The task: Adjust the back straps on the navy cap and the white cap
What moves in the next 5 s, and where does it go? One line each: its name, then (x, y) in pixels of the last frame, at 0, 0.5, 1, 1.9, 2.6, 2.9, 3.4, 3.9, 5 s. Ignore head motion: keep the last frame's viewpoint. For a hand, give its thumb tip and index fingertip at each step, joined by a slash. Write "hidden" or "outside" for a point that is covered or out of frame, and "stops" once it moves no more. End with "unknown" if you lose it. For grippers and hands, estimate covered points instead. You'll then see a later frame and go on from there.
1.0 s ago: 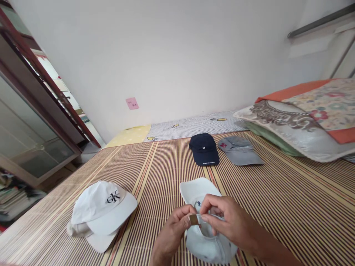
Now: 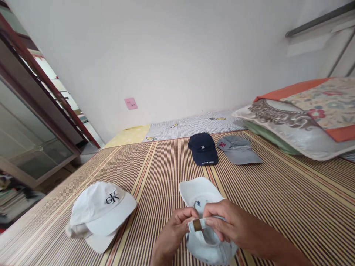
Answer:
white cap with navy polo logo: (205, 220) (207, 220) (206, 221) (207, 216) (208, 213) (209, 212) (208, 211) (207, 210) (209, 214)
left hand: (197, 219)/(194, 229) (194, 214)/(193, 225) (201, 218)/(197, 229) (194, 212)/(192, 222) (200, 218)/(195, 220) (184, 199)/(196, 213) (192, 213)/(189, 218) (200, 216)/(194, 218) (203, 214)/(202, 207)
right hand: (203, 220)/(217, 235) (211, 218)/(217, 224) (202, 222)/(208, 230) (218, 208)/(217, 215) (209, 215)/(214, 223) (210, 211)/(214, 218) (212, 212)/(207, 207) (211, 222)/(203, 217) (209, 220)/(215, 220)

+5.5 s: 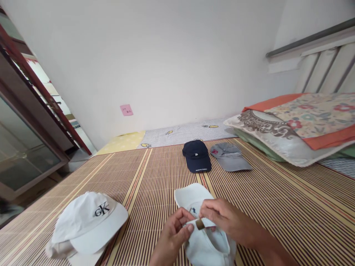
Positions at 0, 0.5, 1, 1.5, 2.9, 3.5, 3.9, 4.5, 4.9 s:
white cap with navy polo logo: (203, 225) (195, 226) (196, 226) (198, 227) (197, 229) (199, 229) (198, 227) (199, 227) (196, 223)
left hand: (194, 225)/(193, 226) (178, 220)/(177, 220) (174, 228)/(177, 226) (180, 236)/(180, 232) (179, 221)/(171, 221) (180, 226)/(180, 229) (170, 220)/(170, 225) (172, 220)/(177, 224) (168, 221)/(168, 226)
right hand: (200, 210)/(208, 226) (209, 232)/(205, 230) (210, 223)/(205, 225) (205, 240)/(209, 244) (214, 204)/(213, 212) (225, 215)/(216, 220) (224, 211)/(219, 217) stops

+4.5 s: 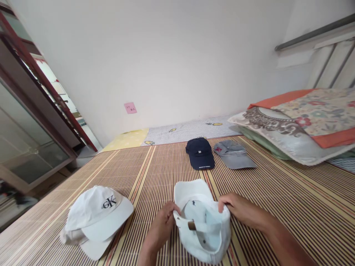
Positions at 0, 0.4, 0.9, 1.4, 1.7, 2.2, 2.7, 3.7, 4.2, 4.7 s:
white cap with navy polo logo: (201, 221) (199, 218) (199, 219) (199, 221) (199, 222) (196, 229) (187, 212) (196, 216) (189, 217) (193, 217)
left hand: (176, 213)/(181, 217) (171, 214)/(172, 219) (169, 215)/(177, 214) (172, 213)/(182, 202) (177, 213)/(184, 210) (172, 209)/(176, 207) (167, 201)/(170, 200) (174, 200)/(200, 204) (160, 201)/(188, 196) (170, 200)/(187, 194)
right hand: (226, 207)/(220, 215) (226, 206)/(221, 214) (221, 200)/(216, 205) (218, 195)/(208, 191) (213, 200)/(203, 203) (212, 201)/(207, 207) (204, 198)/(199, 195) (214, 183)/(187, 198) (205, 186)/(185, 197) (208, 183)/(187, 190)

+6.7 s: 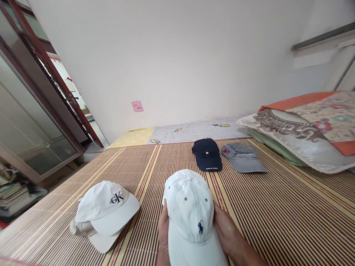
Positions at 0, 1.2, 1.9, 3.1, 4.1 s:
white cap with navy polo logo: (191, 217) (195, 215) (195, 212) (223, 192) (174, 175)
left hand: (168, 201)/(180, 192) (175, 199)/(192, 190) (165, 202)/(185, 192) (210, 232)/(216, 214) (167, 199)/(165, 189)

